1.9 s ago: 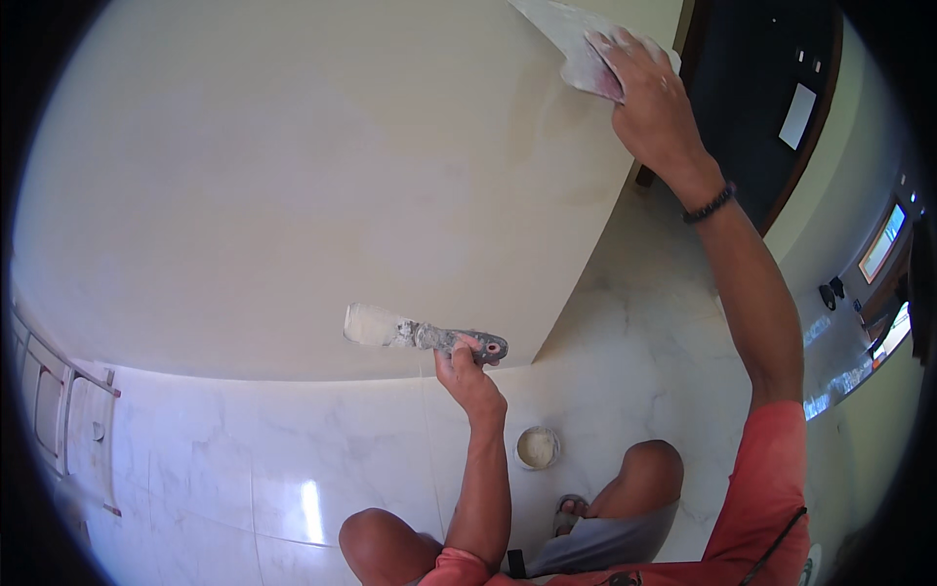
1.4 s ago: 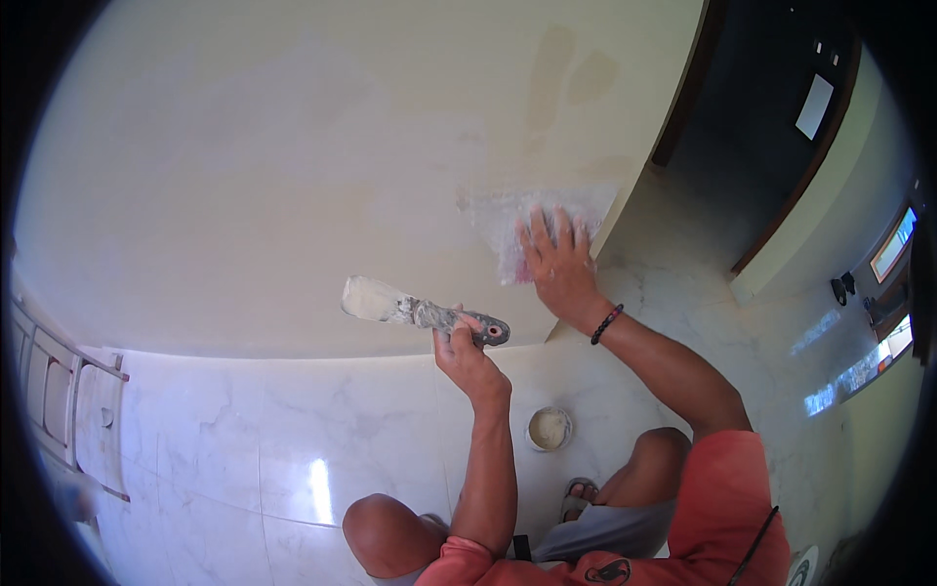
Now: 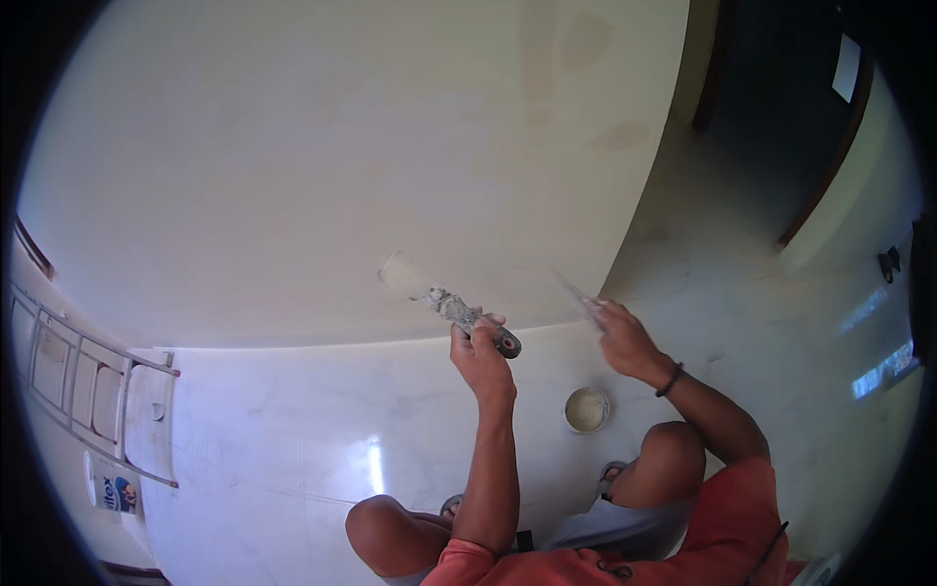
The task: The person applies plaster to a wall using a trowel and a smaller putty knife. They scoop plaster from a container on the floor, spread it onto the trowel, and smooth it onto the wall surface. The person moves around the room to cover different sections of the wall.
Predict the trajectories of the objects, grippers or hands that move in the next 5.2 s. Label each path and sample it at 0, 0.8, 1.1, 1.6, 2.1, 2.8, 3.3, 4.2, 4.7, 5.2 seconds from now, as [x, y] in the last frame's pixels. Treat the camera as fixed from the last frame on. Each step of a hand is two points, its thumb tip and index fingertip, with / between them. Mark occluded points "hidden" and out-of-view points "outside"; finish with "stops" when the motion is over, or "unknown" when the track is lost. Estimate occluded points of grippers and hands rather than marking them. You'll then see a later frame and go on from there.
wide plaster-covered trowel: [577, 297] [624, 310] [628, 311] [614, 309] [613, 306] [599, 316] [525, 346] stops
small putty knife: [447, 305] [537, 328] [545, 333] [565, 359] [595, 356] [631, 351] [587, 395] [565, 373] [558, 372] [581, 378]
left hand: [480, 323]/[485, 313] [538, 361]/[533, 346] [547, 367]/[550, 370] [583, 374]/[578, 368] [598, 349]/[600, 365] [577, 347]/[586, 354] [519, 361]/[524, 360] [520, 361]/[523, 365] [518, 367]/[522, 365] [513, 368]/[515, 365]
right hand: [603, 332]/[589, 304] [645, 341]/[641, 301] [644, 344]/[644, 302] [628, 343]/[630, 309] [617, 366]/[610, 338] [631, 344]/[618, 345] [596, 397]/[601, 395] [578, 371]/[576, 369] [567, 373]/[568, 365] [594, 377]/[590, 372]

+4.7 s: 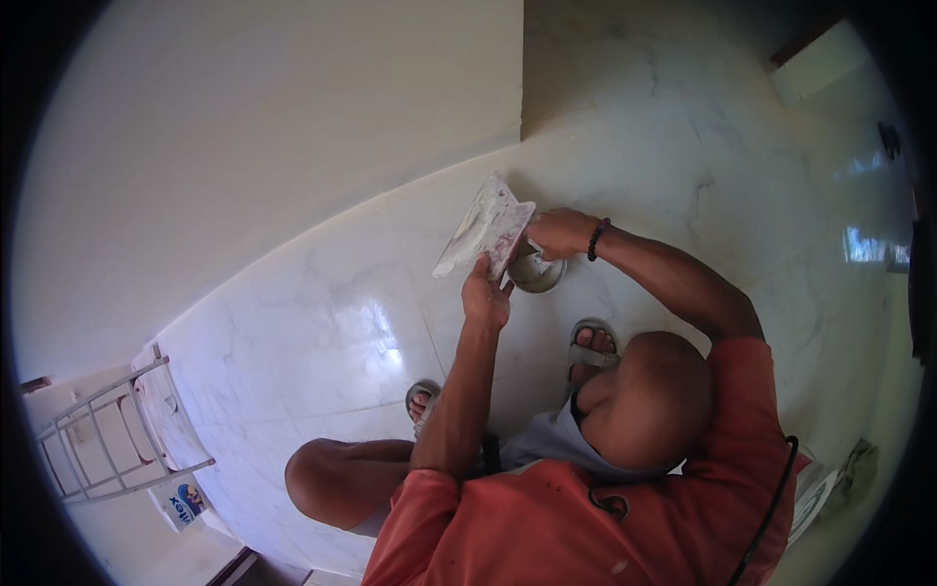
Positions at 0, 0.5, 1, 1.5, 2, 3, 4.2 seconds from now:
wide plaster-covered trowel: [489, 229] [484, 227] [525, 241] [539, 260] [587, 148] [686, 182] hidden
small putty knife: [536, 255] [567, 265] [620, 179] [616, 187] [649, 225] [624, 316] [471, 183]
left hand: [483, 256]/[490, 247] [477, 257]/[481, 248] [480, 261]/[491, 240] [480, 280]/[493, 259] [542, 229]/[537, 188] [666, 316]/[646, 260] [576, 259]/[529, 222]
right hand: [548, 256]/[548, 243] [584, 265]/[578, 255] [656, 198]/[638, 184] [657, 175]/[637, 178] [625, 230]/[615, 190] [742, 277]/[710, 167] unknown

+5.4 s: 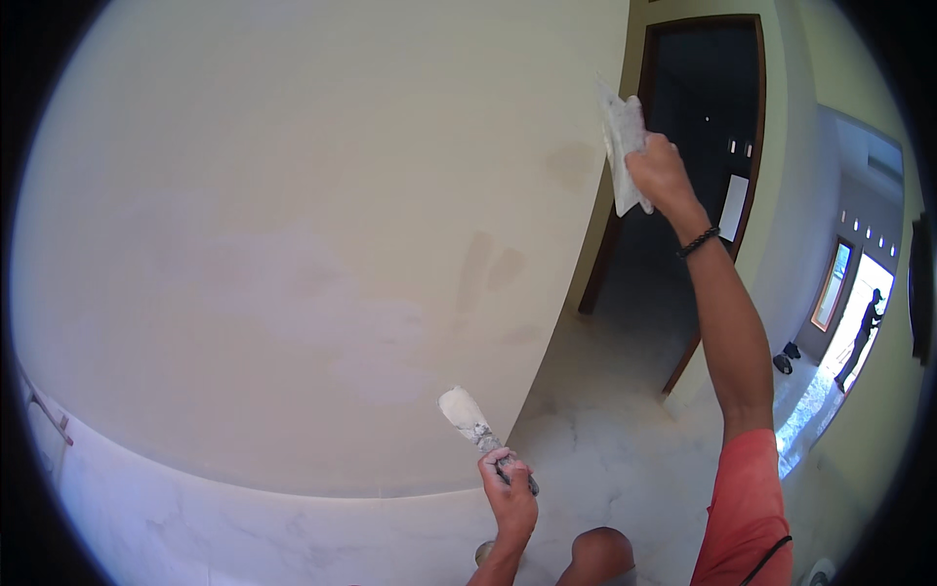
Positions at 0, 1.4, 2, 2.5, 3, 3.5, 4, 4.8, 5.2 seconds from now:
wide plaster-covered trowel: [624, 146] [488, 62] outside [467, 54] [429, 106] [436, 242] [441, 180] [387, 123] [454, 116]
left hand: [519, 464]/[505, 453] [518, 472]/[512, 459] [519, 472]/[513, 458] [519, 471]/[514, 458] [521, 467]/[515, 454] [518, 472]/[516, 456] [513, 477]/[510, 461] stops
right hand: [633, 157]/[634, 155] [527, 79]/[496, 60] [524, 22]/[514, 14] [505, 74]/[476, 56] [481, 126]/[451, 108] [474, 263]/[464, 219] [478, 202]/[442, 175] [425, 133]/[383, 128] [493, 126]/[449, 111]

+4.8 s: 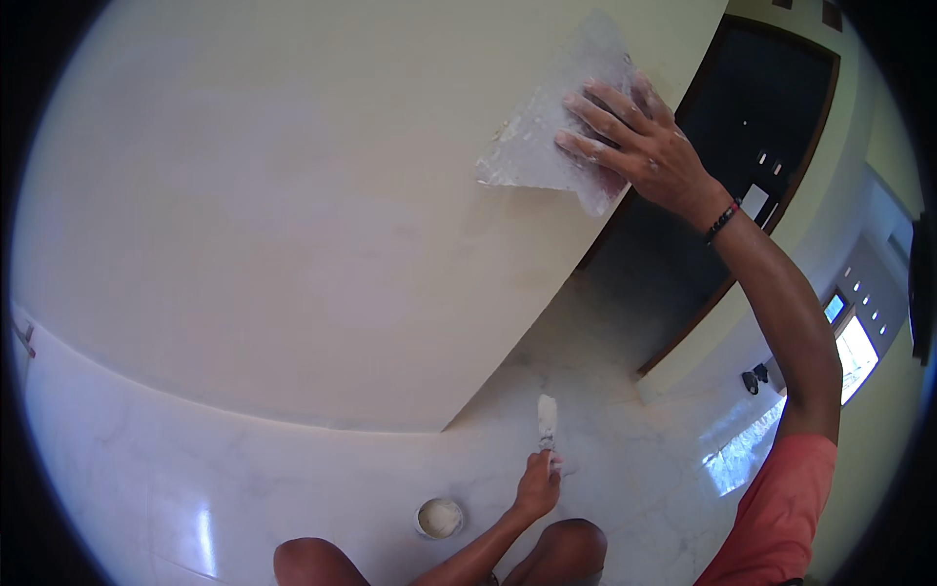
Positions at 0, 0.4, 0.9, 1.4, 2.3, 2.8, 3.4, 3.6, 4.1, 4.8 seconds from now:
wide plaster-covered trowel: [564, 129] [648, 167] [526, 169] [534, 223] [476, 352] [474, 318] [554, 304] [577, 172] [455, 293] [512, 297]
right hand: [602, 160]/[563, 138] [680, 199]/[650, 164] [561, 219]/[540, 167] [578, 271]/[553, 227] [518, 383]/[482, 352] [518, 342]/[480, 316] [575, 336]/[546, 310] [596, 232]/[587, 169] [480, 334]/[461, 289] [536, 323]/[517, 281]

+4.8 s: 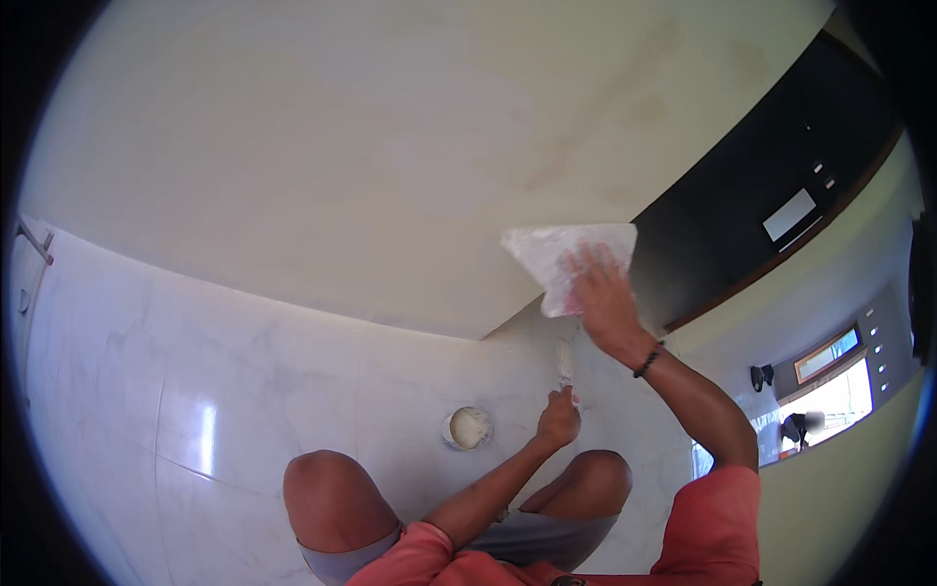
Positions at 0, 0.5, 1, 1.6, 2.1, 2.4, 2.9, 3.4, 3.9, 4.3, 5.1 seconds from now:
wide plaster-covered trowel: [568, 258] [542, 194] [634, 162] [489, 288] [600, 123] [495, 293] [523, 335] [517, 403] [525, 394] [662, 436] [775, 458]
small putty knife: [565, 379] [571, 393] [576, 394] [573, 398] [555, 377] [511, 377] [396, 387] [380, 396] [378, 417] [516, 415] [797, 394]
small round plaster container: [467, 428] [467, 428] [467, 428] [467, 428] [467, 428] [467, 428] [467, 428] [467, 428] [467, 428] [544, 458] [789, 459]
left hand: [572, 409]/[571, 394] [575, 417]/[578, 405] [575, 424]/[580, 413] [575, 420]/[574, 417] [564, 401]/[561, 393] [518, 396]/[520, 386] [419, 401]/[406, 391] [397, 413]/[392, 407] [389, 436]/[390, 435] [523, 445]/[523, 445] [816, 436]/[786, 418]
right hand: [582, 283]/[575, 246] [550, 232]/[544, 187] [633, 203]/[639, 155] [502, 321]/[493, 287] [610, 172]/[613, 131] [520, 324]/[500, 292] [545, 359]/[535, 343] [524, 413]/[518, 405] [535, 401]/[529, 400] [655, 448]/[637, 449] [765, 476]/[753, 454]

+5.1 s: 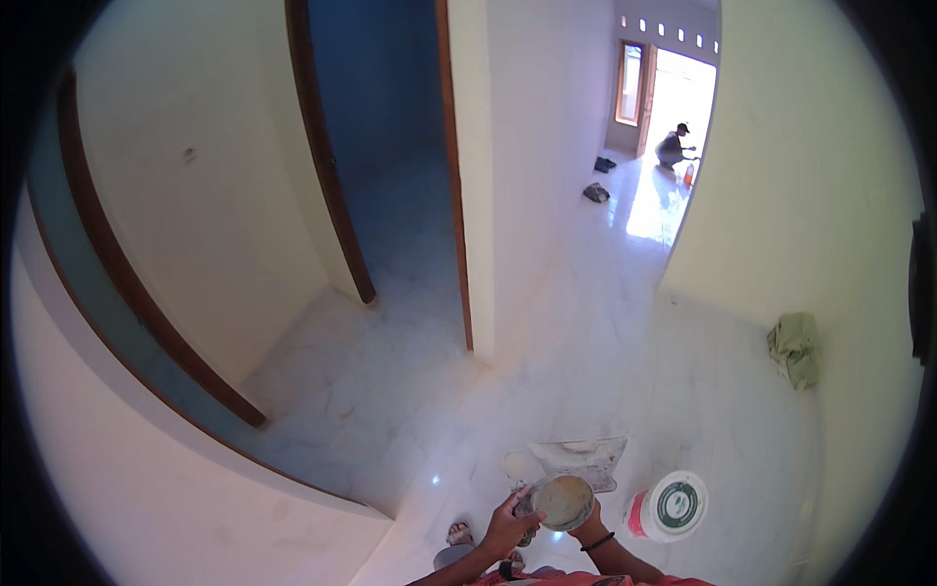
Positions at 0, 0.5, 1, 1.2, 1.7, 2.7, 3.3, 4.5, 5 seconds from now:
wide plaster-covered trowel: [583, 461] [528, 384] [441, 315] [412, 287] [339, 270] [290, 247] [269, 259] [269, 262] [259, 263]
small putty knife: [520, 486] [433, 414] [335, 376] [330, 354] [288, 346] [251, 286] [239, 290] [245, 315] [234, 312]
small round plaster container: [562, 502] [480, 413] [367, 365] [357, 344] [310, 334] [266, 279] [253, 281] [261, 303] [249, 300]
left hand: [545, 515]/[532, 492] [456, 419]/[447, 404] [349, 365]/[344, 367] [342, 343]/[337, 350] [297, 333]/[292, 345] [259, 276]/[253, 289] [247, 280]/[240, 290] [248, 308]/[246, 312] [241, 303]/[238, 308]
right hand: [576, 490]/[556, 484] [528, 397]/[514, 399] [444, 325]/[444, 332] [416, 297]/[416, 306] [343, 278]/[345, 286] [299, 248]/[301, 254] [279, 259]/[282, 266] [279, 263]/[283, 267] [267, 262]/[278, 269]

